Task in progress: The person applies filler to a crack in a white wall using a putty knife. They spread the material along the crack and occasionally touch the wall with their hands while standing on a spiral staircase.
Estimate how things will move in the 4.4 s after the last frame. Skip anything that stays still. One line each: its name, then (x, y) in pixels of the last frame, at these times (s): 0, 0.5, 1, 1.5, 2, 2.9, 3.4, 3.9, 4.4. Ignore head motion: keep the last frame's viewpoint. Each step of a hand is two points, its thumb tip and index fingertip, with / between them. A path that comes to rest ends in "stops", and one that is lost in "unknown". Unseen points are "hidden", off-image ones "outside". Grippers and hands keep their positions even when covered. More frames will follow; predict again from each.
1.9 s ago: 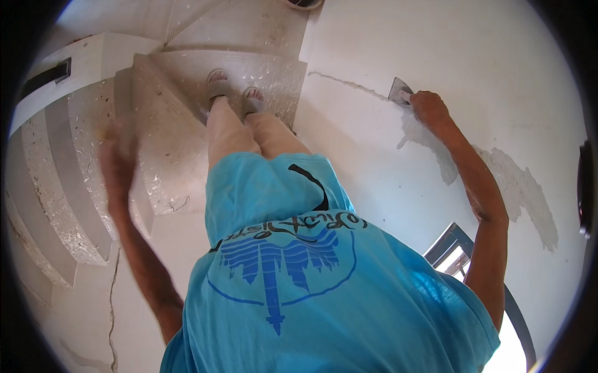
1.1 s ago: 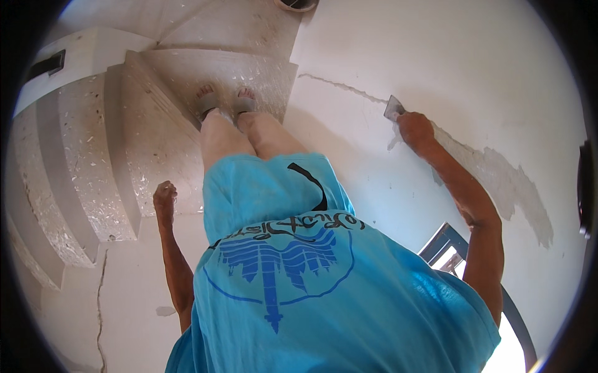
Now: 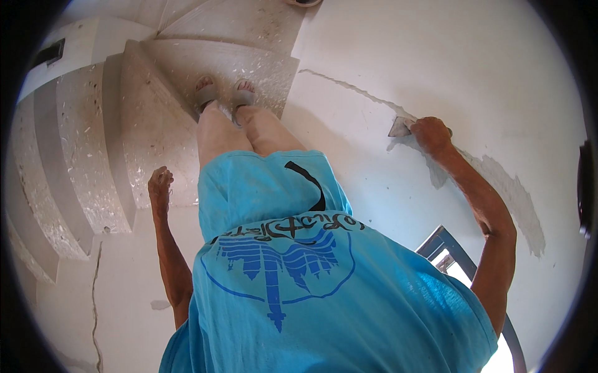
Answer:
metal putty knife: (407, 128) (404, 126) (394, 122) (402, 123) (404, 123) (413, 124) (406, 125) (407, 121) (397, 113)
left hand: (167, 171)/(167, 167) (172, 177)/(172, 174) (176, 175)/(176, 171) (176, 177)/(176, 173) (179, 186)/(179, 183) (180, 183)/(181, 180) (180, 183)/(179, 179) (183, 194)/(184, 190) (188, 188)/(188, 184)
right hand: (416, 130)/(418, 131) (415, 128)/(414, 129) (407, 126)/(405, 127) (415, 128)/(415, 129) (414, 129)/(413, 130) (426, 129)/(425, 128) (417, 130)/(417, 130) (418, 123)/(416, 123) (410, 118)/(409, 118)

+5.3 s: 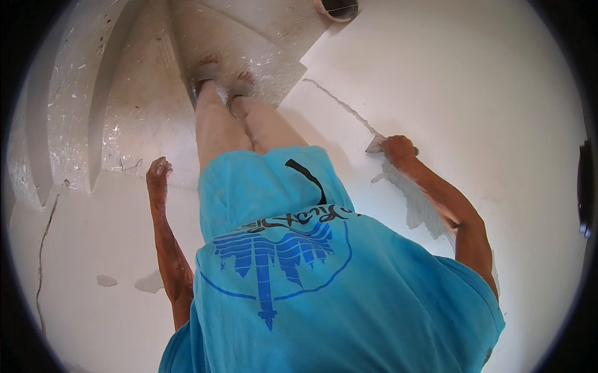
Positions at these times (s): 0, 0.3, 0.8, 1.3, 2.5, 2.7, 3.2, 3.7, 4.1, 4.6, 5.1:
metal putty knife: (380, 145) (395, 162) (394, 164) (390, 158) (380, 147) (390, 156) (389, 157) (386, 155) (383, 152) (379, 144) (380, 147)
left hand: (166, 162)/(166, 159) (165, 165)/(165, 162) (165, 159)/(164, 156) (166, 157)/(166, 154) (163, 162)/(162, 158) (163, 164)/(163, 159) (172, 162)/(172, 159) (167, 164)/(167, 160) (163, 167)/(162, 164) (168, 170)/(168, 168) (177, 172)/(176, 169)
right hand: (391, 148)/(391, 150) (408, 168)/(408, 169) (403, 171)/(403, 173) (398, 168)/(396, 167) (390, 150)/(390, 149) (399, 161)/(399, 159) (399, 162)/(398, 162) (394, 160)/(393, 161) (392, 156)/(391, 156) (391, 149)/(391, 149) (392, 148)/(392, 149)

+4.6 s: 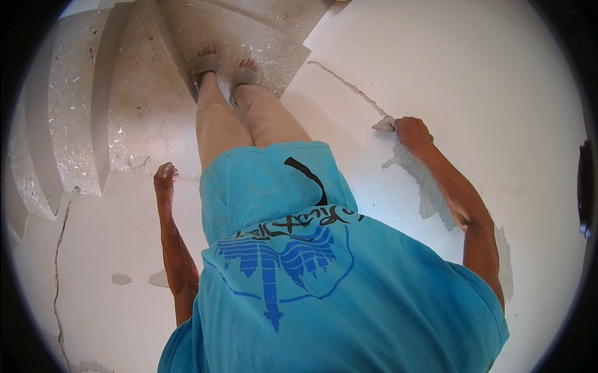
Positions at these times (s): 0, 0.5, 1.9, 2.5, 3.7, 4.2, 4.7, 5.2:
metal putty knife: (389, 125) (391, 128) (333, 100) (363, 141) (379, 148) (378, 148) (359, 130) (371, 139)
left hand: (171, 166)/(172, 163) (179, 166)/(180, 164) (311, 97)/(304, 86) (379, 135)/(366, 134) (383, 143)/(369, 137) (380, 141)/(368, 134) (362, 125)/(352, 122) (376, 134)/(364, 133)
right hand: (402, 130)/(402, 130) (404, 129)/(404, 130) (332, 114)/(332, 112) (358, 151)/(351, 145) (379, 146)/(378, 157) (377, 144)/(374, 158) (363, 131)/(363, 143) (370, 139)/(370, 147)

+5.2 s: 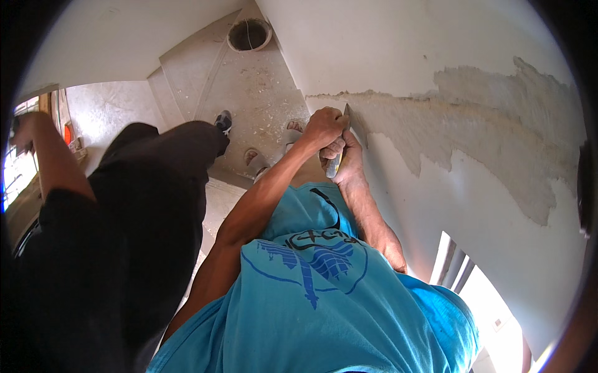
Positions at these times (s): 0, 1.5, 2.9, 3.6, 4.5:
left hand: (346, 119)/(337, 129) (352, 132)/(343, 140) (347, 132)/(337, 141) (337, 130)/(329, 137) (341, 133)/(331, 141)
right hand: (342, 130)/(344, 138) (355, 132)/(351, 141) (346, 135)/(345, 143) (337, 129)/(337, 142) (339, 133)/(336, 144)

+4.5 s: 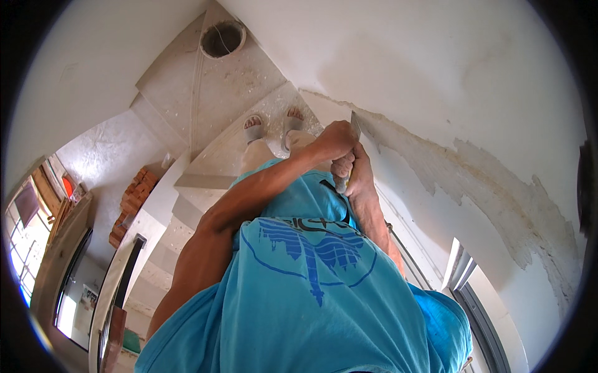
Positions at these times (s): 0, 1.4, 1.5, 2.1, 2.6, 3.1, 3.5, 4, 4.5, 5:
metal putty knife: (353, 136) (351, 126) (342, 119) (345, 129) (346, 125) (330, 130) (346, 149) (333, 149) (324, 169) (325, 173)
left hand: (354, 137)/(345, 146) (349, 123)/(345, 126) (345, 120)/(341, 126) (341, 124)/(334, 136) (344, 121)/(337, 134) (330, 125)/(329, 135) (268, 128)/(269, 134) (285, 132)/(287, 139) (315, 152)/(315, 155) (336, 113)/(348, 100)
right hand: (353, 139)/(352, 152) (354, 117)/(358, 130) (347, 115)/(351, 128) (343, 134)/(338, 143) (346, 127)/(345, 140) (330, 131)/(325, 136) (345, 164)/(349, 164) (336, 167)/(343, 158) (327, 183)/(327, 185) (323, 185)/(324, 184)

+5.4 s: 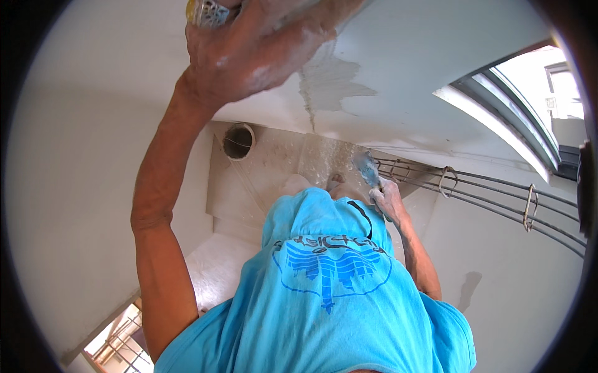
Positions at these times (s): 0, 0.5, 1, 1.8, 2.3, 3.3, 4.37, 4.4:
metal putty knife: (371, 177) (369, 182) (341, 159) (325, 147) (325, 127) (323, 127) (334, 120) (334, 119)
left hand: outside (283, 25)/outside (321, 163)/(333, 148) (326, 151)/(313, 150) (326, 134)/(313, 132) (325, 135)/(312, 132) (333, 128)/(319, 126) (333, 127)/(320, 125)
right hand: (373, 190)/(374, 192) (367, 192)/(362, 195) (333, 166)/(332, 156) (308, 162)/(314, 156) (303, 134)/(307, 134) (303, 132)/(310, 136) (307, 125)/(315, 129) (308, 125)/(316, 129)

